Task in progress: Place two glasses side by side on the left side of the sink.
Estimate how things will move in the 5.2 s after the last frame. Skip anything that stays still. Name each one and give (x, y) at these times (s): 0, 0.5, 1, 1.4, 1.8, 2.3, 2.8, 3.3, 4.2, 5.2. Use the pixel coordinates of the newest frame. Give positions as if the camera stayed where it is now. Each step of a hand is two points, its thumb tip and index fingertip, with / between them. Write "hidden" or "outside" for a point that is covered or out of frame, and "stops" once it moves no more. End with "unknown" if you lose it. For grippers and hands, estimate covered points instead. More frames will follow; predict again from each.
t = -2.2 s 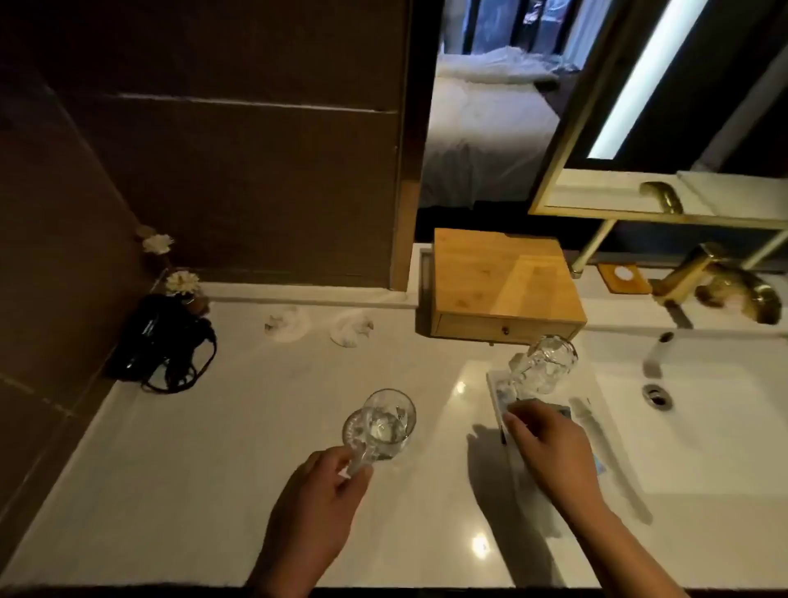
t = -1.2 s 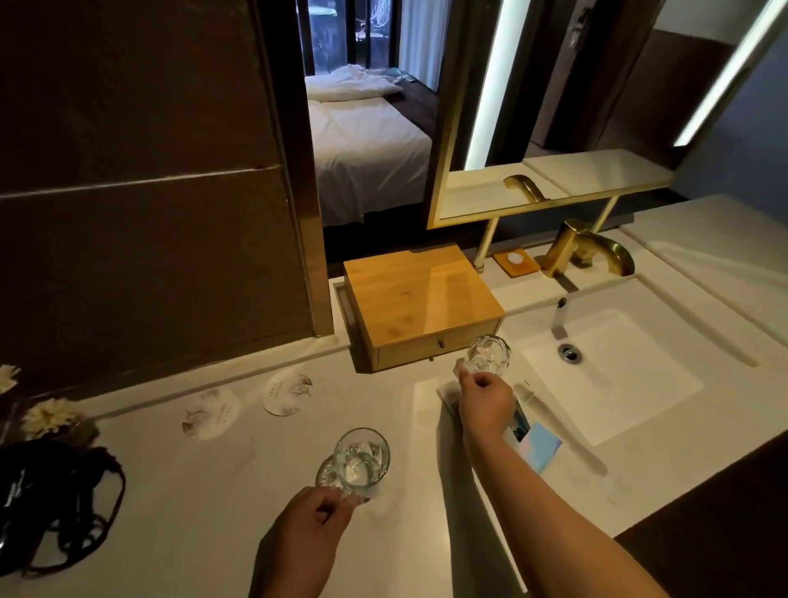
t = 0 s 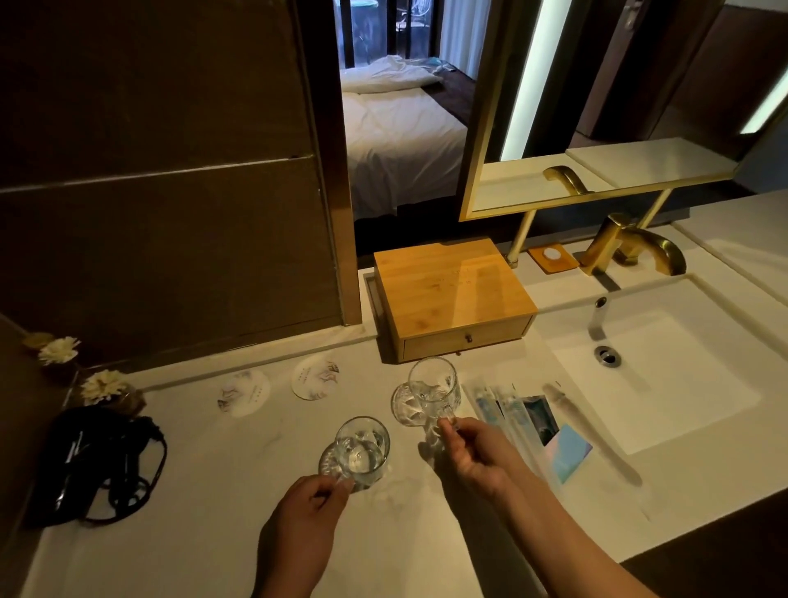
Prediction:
clear glass mug: (362, 450) (362, 447) (364, 446) (357, 446) (290, 434) (237, 384) (241, 380) (243, 381) (240, 381) (233, 378)
clear glass mug: (433, 388) (449, 387) (448, 387) (441, 393) (386, 391) (327, 363) (325, 358) (317, 357) (319, 354) (311, 364)
left hand: (346, 485)/(341, 492) (348, 479)/(342, 485) (348, 479)/(345, 483) (338, 479)/(337, 480) (273, 470)/(272, 469) (221, 418)/(225, 418) (229, 405)/(234, 411) (229, 404)/(235, 414) (227, 403)/(232, 416) (222, 397)/(228, 401)
right hand: (441, 427)/(437, 422) (446, 428)/(439, 426) (450, 410)/(449, 423) (443, 424)/(444, 438) (393, 420)/(394, 431) (335, 385)/(334, 395) (332, 380)/(331, 389) (325, 375)/(328, 379) (323, 376)/(323, 384) (339, 424)/(356, 394)

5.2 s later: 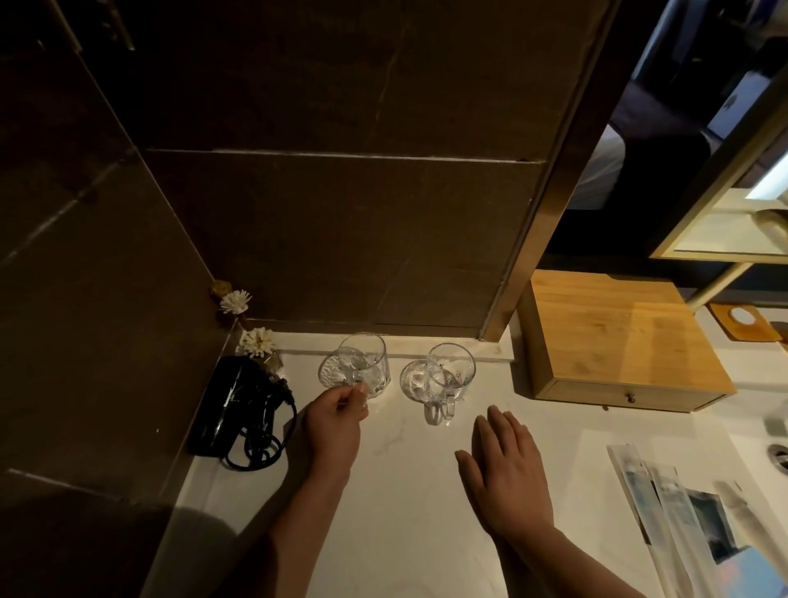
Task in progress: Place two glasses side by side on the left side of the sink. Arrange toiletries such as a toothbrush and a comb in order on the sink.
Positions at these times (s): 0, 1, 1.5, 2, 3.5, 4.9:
wrapped toothbrush: (648, 512) (648, 512) (648, 512) (648, 512) (623, 557) (357, 531)
wrapped toothbrush: (683, 529) (683, 529) (683, 529) (683, 529) (687, 560) (449, 543)
left hand: (363, 387)/(365, 391) (372, 390)/(369, 395) (394, 478)/(402, 463) (565, 560)/(571, 543) (600, 502)/(587, 507) (376, 531)/(363, 482)
right hand: (466, 449)/(483, 419) (465, 450)/(482, 420) (466, 457)/(475, 425) (699, 574)/(693, 554) (700, 558)/(730, 586) (411, 565)/(425, 567)

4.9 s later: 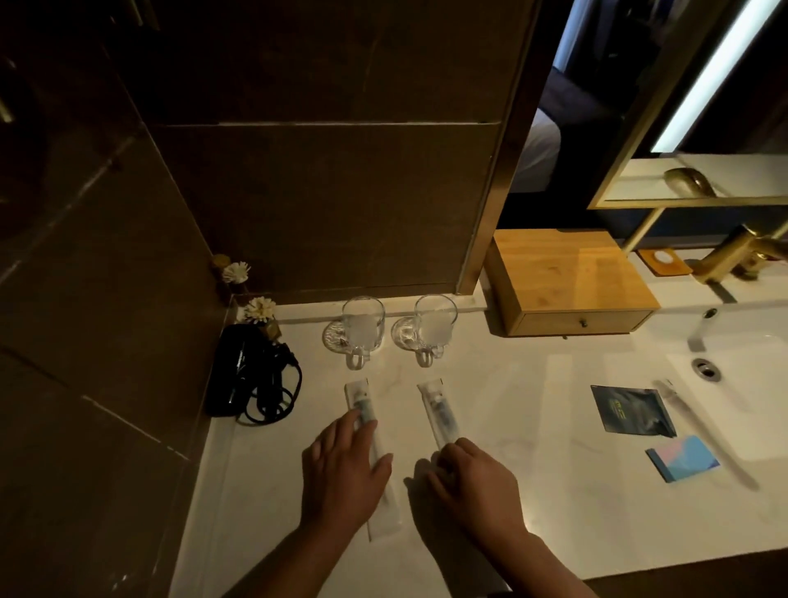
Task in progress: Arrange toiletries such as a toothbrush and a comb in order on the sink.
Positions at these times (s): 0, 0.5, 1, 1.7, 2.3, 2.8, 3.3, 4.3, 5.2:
wrapped toothbrush: (373, 457) (368, 468) (367, 488) (367, 488) (367, 488) (368, 491) (371, 506) (371, 491) (371, 491)
wrapped toothbrush: (453, 451) (453, 449) (417, 494) (404, 501) (444, 467) (432, 491) (431, 494) (429, 486) (429, 486)
wrapped comb: (708, 434) (708, 434) (708, 434) (708, 434) (708, 434) (708, 434) (708, 434) (693, 422) (590, 441)
left hand: (389, 454)/(372, 420) (387, 474)/(372, 438) (388, 491)/(371, 458) (378, 493)/(368, 464) (377, 495)/(369, 465) (381, 486)/(371, 447) (388, 504)/(380, 466) (342, 453)/(334, 429) (350, 456)/(340, 428)
right hand: (425, 467)/(437, 469) (447, 450)/(455, 443) (410, 475)/(429, 448) (404, 476)/(412, 441) (436, 455)/(441, 437) (432, 464)/(437, 455) (430, 464)/(432, 457) (689, 418)/(707, 423) (576, 419)/(582, 419)

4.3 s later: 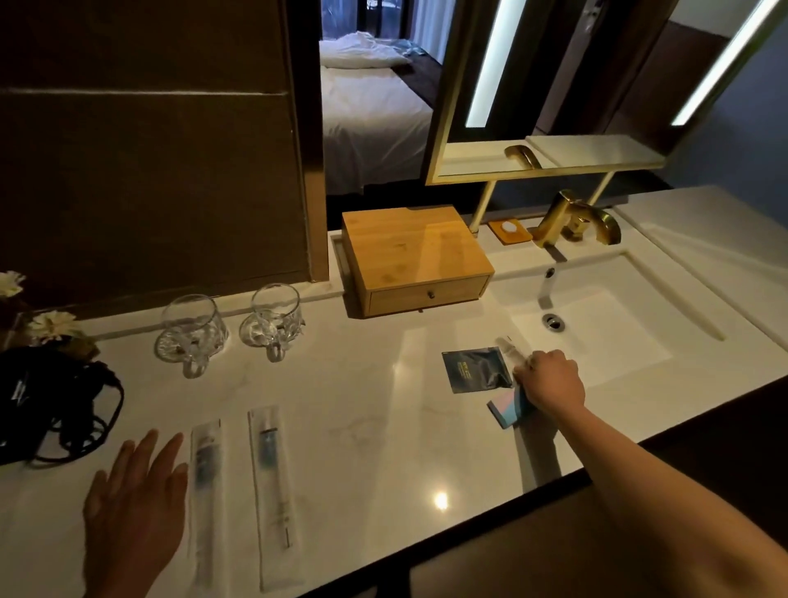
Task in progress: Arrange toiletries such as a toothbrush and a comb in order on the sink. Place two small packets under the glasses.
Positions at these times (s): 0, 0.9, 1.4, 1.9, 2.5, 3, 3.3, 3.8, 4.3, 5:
wrapped comb: (527, 370) (423, 406) (344, 470) (340, 469) (338, 457) stops
black sachet: (477, 370) (477, 370) (477, 370) (477, 370) (477, 370) (477, 370) (479, 369) (474, 365) (462, 375) (216, 385)
small blue and pink packet: (508, 408) (508, 408) (508, 408) (508, 408) (508, 408) (508, 408) (514, 408) (530, 396) (525, 388) (353, 383)
left hand: (175, 473)/(171, 447) (180, 474)/(174, 446) (178, 474)/(173, 445) (179, 471)/(174, 445) (165, 471)/(163, 450) (407, 411)/(410, 387) (474, 399)/(473, 358) (484, 388)/(456, 356) (455, 368)/(457, 365) (187, 401)/(199, 388)
right hand: (522, 367)/(537, 369) (410, 387)/(416, 386) (349, 439)/(353, 421) (324, 448)/(338, 437) (343, 432)/(345, 417) (504, 406)/(504, 386) (527, 420)/(520, 383) (532, 412)/(538, 384) (525, 404)/(532, 378) (351, 402)/(358, 376)

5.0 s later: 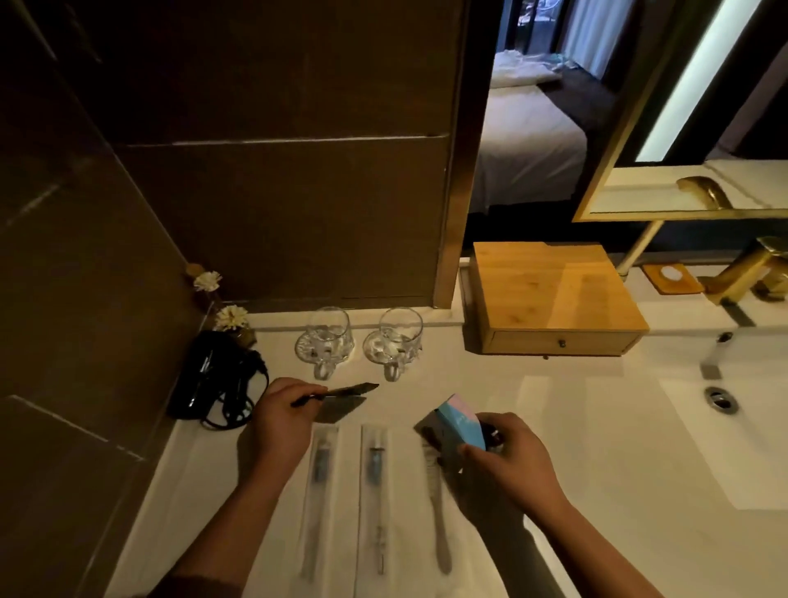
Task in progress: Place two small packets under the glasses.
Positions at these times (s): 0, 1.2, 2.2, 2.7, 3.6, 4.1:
black sachet: (337, 393) (329, 381) (310, 393) (312, 393) (327, 396) (329, 397)
small blue and pink packet: (463, 424) (410, 389) (421, 387) (403, 388) stops
left hand: (314, 403)/(325, 395) (337, 400)/(320, 384) (297, 411)/(322, 387) (311, 417)/(313, 395) stops
right hand: (459, 446)/(469, 418) (407, 418)/(421, 393) (423, 409)/(434, 384) (390, 396)/(426, 377) (407, 412)/(406, 377) (399, 413)/(411, 377)

